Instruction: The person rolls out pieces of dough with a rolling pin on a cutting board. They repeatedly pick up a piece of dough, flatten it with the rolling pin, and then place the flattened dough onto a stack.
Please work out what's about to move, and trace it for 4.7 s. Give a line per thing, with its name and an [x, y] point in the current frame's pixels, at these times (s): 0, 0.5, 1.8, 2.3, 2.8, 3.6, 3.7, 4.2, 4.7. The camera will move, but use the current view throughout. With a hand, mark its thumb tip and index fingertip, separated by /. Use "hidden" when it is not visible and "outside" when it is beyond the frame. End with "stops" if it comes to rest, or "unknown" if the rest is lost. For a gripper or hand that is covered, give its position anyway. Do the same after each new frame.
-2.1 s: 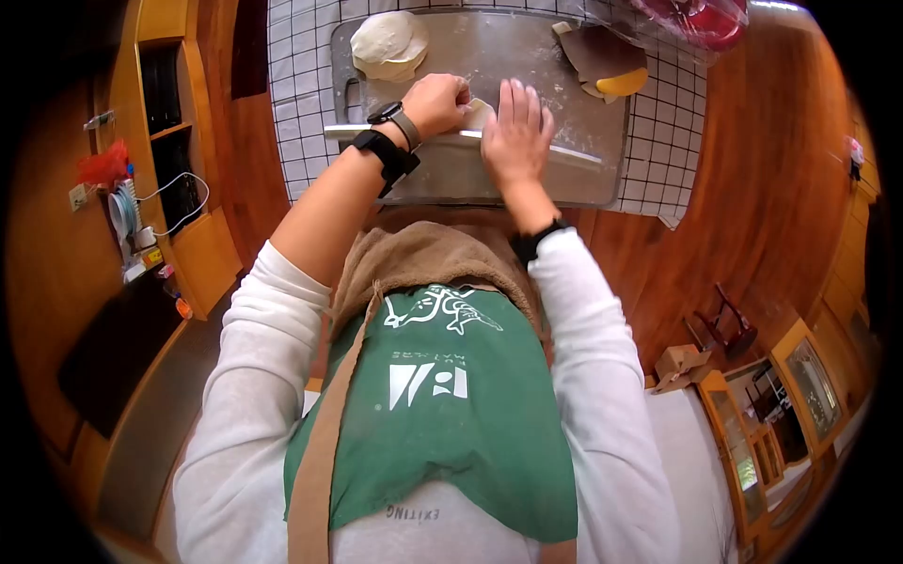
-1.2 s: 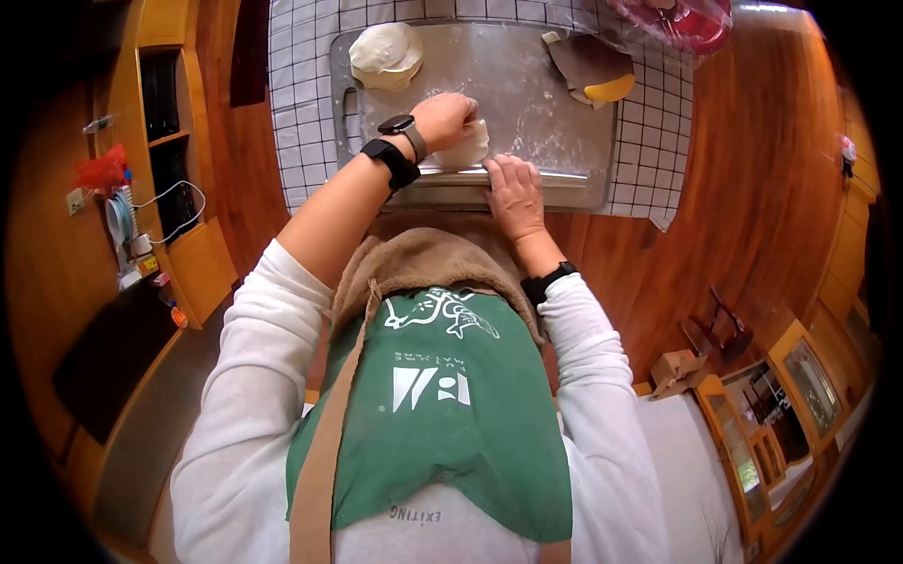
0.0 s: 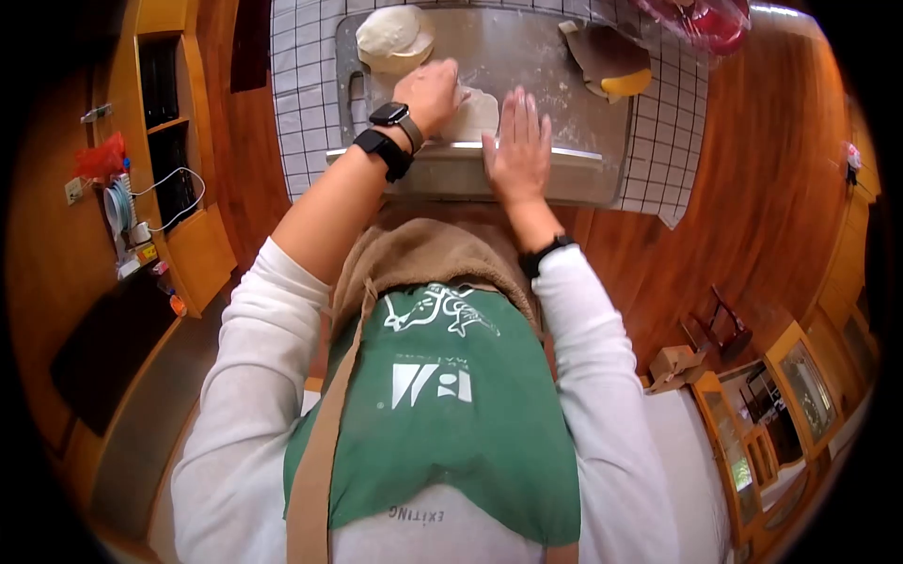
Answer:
metal rolling pin: [464, 149] [473, 163] [455, 135] [470, 171] [454, 125] [445, 142] [444, 148] [446, 155] [544, 169]
thin round dough wrapper: [470, 116] [470, 132] [459, 114] [464, 110] [460, 112] [457, 114] [458, 114] [459, 114] [419, 97]
left hand: [464, 96]/[446, 89] [475, 105]/[487, 99] [471, 97]/[472, 90] [454, 109]/[451, 89] [445, 94]/[432, 91] [441, 95]/[430, 93] [445, 88]/[432, 85] [458, 104]/[444, 100] [412, 88]/[411, 80]
right hand: [481, 128]/[513, 88] [494, 170]/[496, 139] [477, 99]/[509, 59] [509, 175]/[503, 152] [470, 105]/[483, 79] [461, 123]/[497, 80] [462, 127]/[497, 83] [488, 176]/[484, 145] [586, 192]/[592, 170]

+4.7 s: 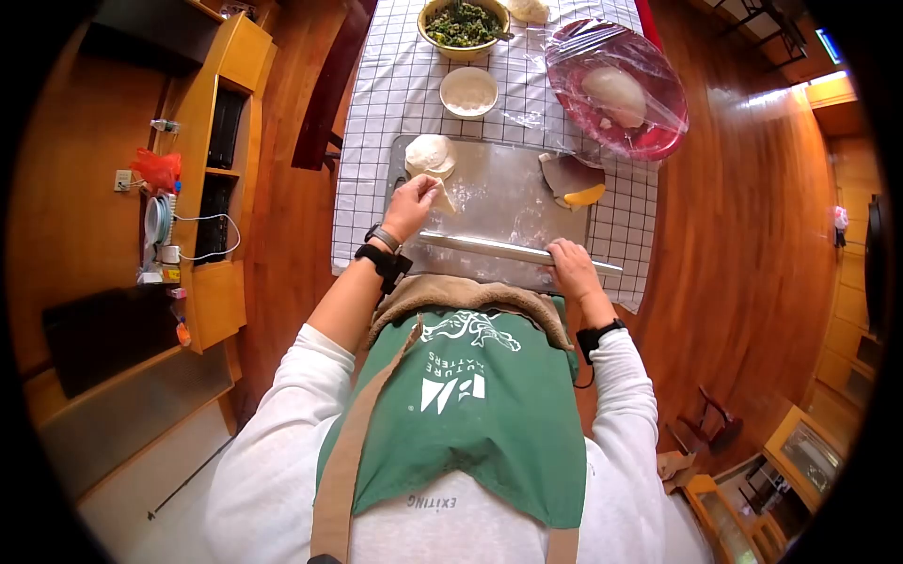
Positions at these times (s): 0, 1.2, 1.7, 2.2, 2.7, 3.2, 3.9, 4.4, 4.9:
metal rolling pin: [519, 252] [597, 247] [591, 236] [588, 243] [572, 245] [561, 245] [549, 244] [524, 213] [520, 201]
thin round dough wrapper: [440, 195] [484, 190] [475, 200] [477, 207] [487, 217] [480, 220] [441, 213] [450, 200] [451, 201]
left hand: [437, 187]/[437, 182] [472, 186]/[465, 181] [465, 204]/[464, 192] [465, 222]/[463, 209] [486, 225]/[486, 221] [477, 216]/[476, 208] [436, 208]/[430, 191] [444, 200]/[448, 193] [448, 202]/[454, 188]
right hand: [550, 270]/[553, 252] [614, 286]/[625, 276] [606, 273]/[617, 262] [603, 274]/[614, 262] [589, 276]/[599, 264] [575, 276]/[586, 265] [562, 284]/[572, 269] [539, 253]/[550, 238] [528, 246]/[548, 228]

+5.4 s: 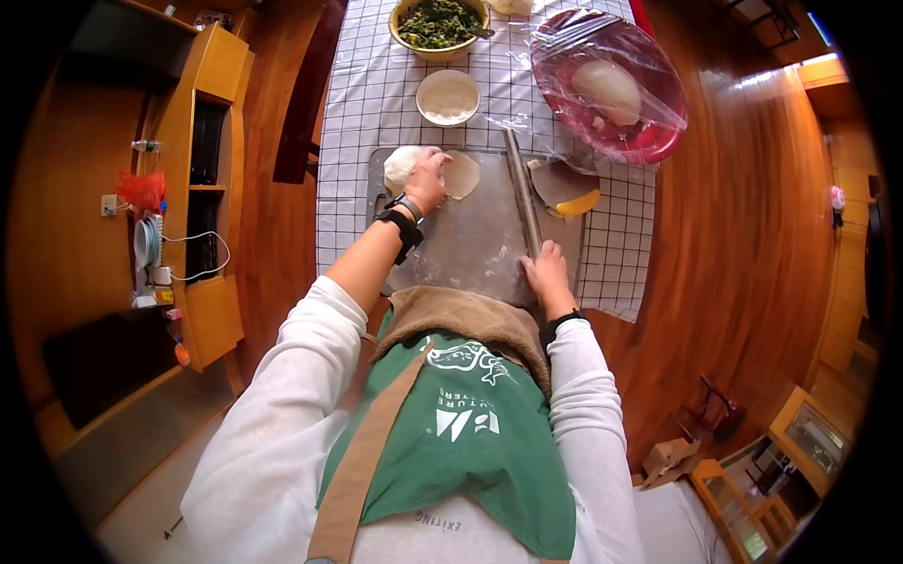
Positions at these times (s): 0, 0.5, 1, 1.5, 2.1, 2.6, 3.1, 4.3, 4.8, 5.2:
metal rolling pin: [529, 211] [526, 209] [521, 217] stops
left hand: [443, 170]/[452, 158] [481, 199]/[473, 164] [499, 182]/[504, 149] [523, 159]/[528, 151] [443, 105]/[443, 97] [456, 96]/[451, 87] [459, 98]/[452, 87] [477, 252]/[477, 242] [481, 255]/[480, 242] [493, 215]/[479, 189]

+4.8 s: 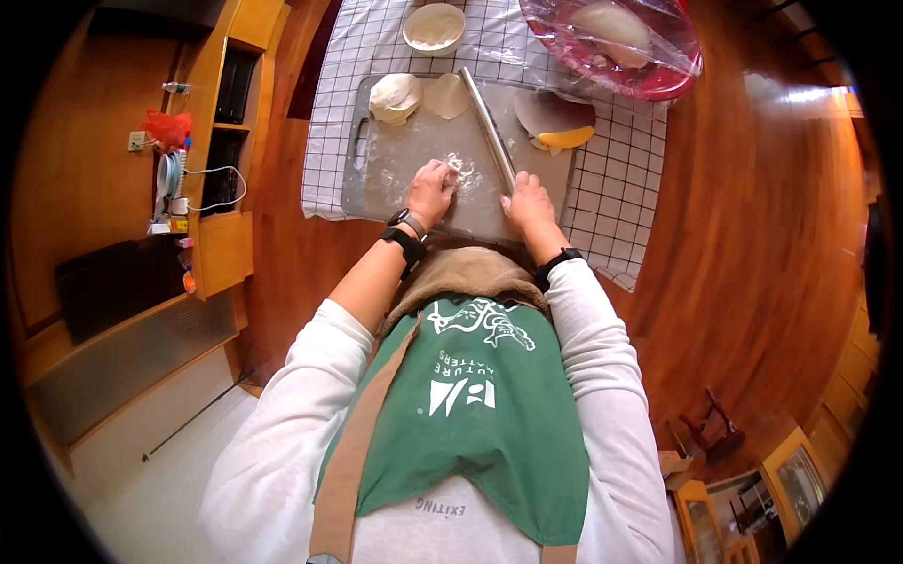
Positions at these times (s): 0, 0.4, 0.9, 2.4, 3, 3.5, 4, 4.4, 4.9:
metal rolling pin: [501, 151] [500, 151] [496, 148] [456, 180] [451, 169] [450, 175] [475, 160] [452, 187] [453, 180]
left hand: [455, 181]/[455, 168] [467, 138]/[452, 109] [455, 129]/[439, 103] [415, 154]/[403, 125] [417, 140]/[403, 112] [415, 143]/[403, 116] [453, 184]/[439, 167] [421, 144]/[411, 115] [421, 142]/[409, 113]
right hand: [502, 197]/[520, 179] [503, 198]/[519, 181] [503, 199]/[519, 184] [475, 192]/[478, 174] [478, 160]/[491, 138] [468, 190]/[470, 171] [497, 190]/[504, 169] [471, 199]/[475, 179] [470, 168]/[483, 139]

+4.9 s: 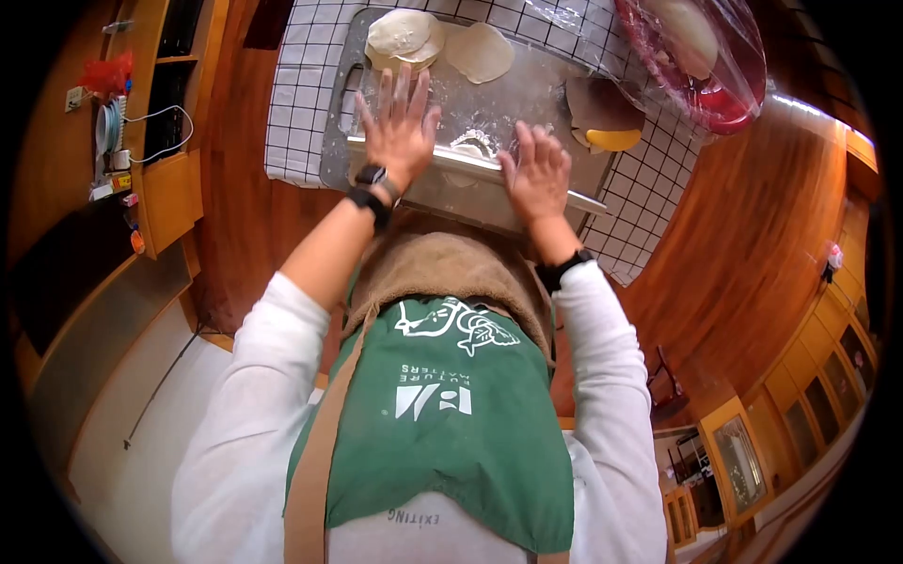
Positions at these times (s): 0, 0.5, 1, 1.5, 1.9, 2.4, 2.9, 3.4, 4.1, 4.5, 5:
metal rolling pin: [477, 166] [488, 168] [506, 174] [482, 160] [480, 164] [476, 174] [484, 166] [528, 157] [493, 159] [489, 174] [486, 185]
left hand: [438, 109]/[427, 70] [436, 164]/[447, 149] [471, 184]/[472, 171] [439, 107]/[424, 66] [426, 105]/[406, 66] [418, 136]/[401, 97] [421, 147]/[417, 117] [471, 178]/[469, 135] [454, 74]/[442, 36] [437, 115]/[424, 76] [421, 138]/[415, 102]
right hand: [498, 153]/[521, 121] [513, 188]/[519, 165] [529, 199]/[537, 175] [505, 166]/[521, 132] [503, 156]/[526, 114] [488, 177]/[509, 130] [495, 181]/[492, 145] [541, 184]/[554, 158] [515, 152]/[528, 125] [502, 166]/[525, 124] [499, 197]/[500, 167]

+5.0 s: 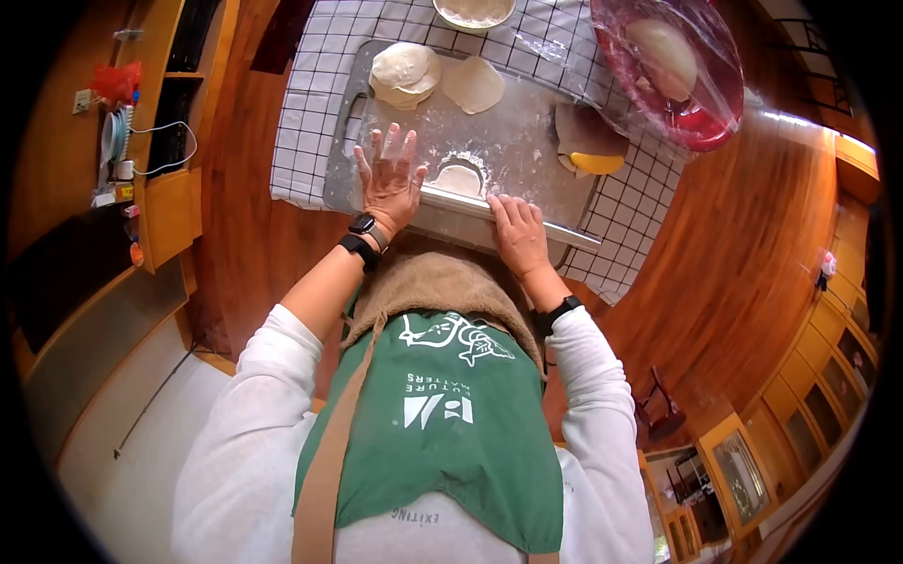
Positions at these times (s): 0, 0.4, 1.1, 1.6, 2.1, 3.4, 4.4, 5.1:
metal rolling pin: [478, 209] [532, 197] [497, 220] [492, 199] [514, 190] [485, 203] [473, 198] [472, 198]
left hand: [420, 164]/[415, 131] [460, 205]/[467, 168] [427, 185]/[410, 164] [445, 146]/[429, 109] [436, 173]/[423, 147] [472, 174]/[473, 165] [468, 157]/[468, 151] [463, 159]/[464, 152]
right hand: [491, 220]/[491, 192] [538, 220]/[547, 190] [510, 233]/[513, 205] [503, 200]/[525, 167] [511, 204]/[523, 181] [477, 209]/[483, 186] [490, 177]/[497, 187] [464, 199]/[483, 183]

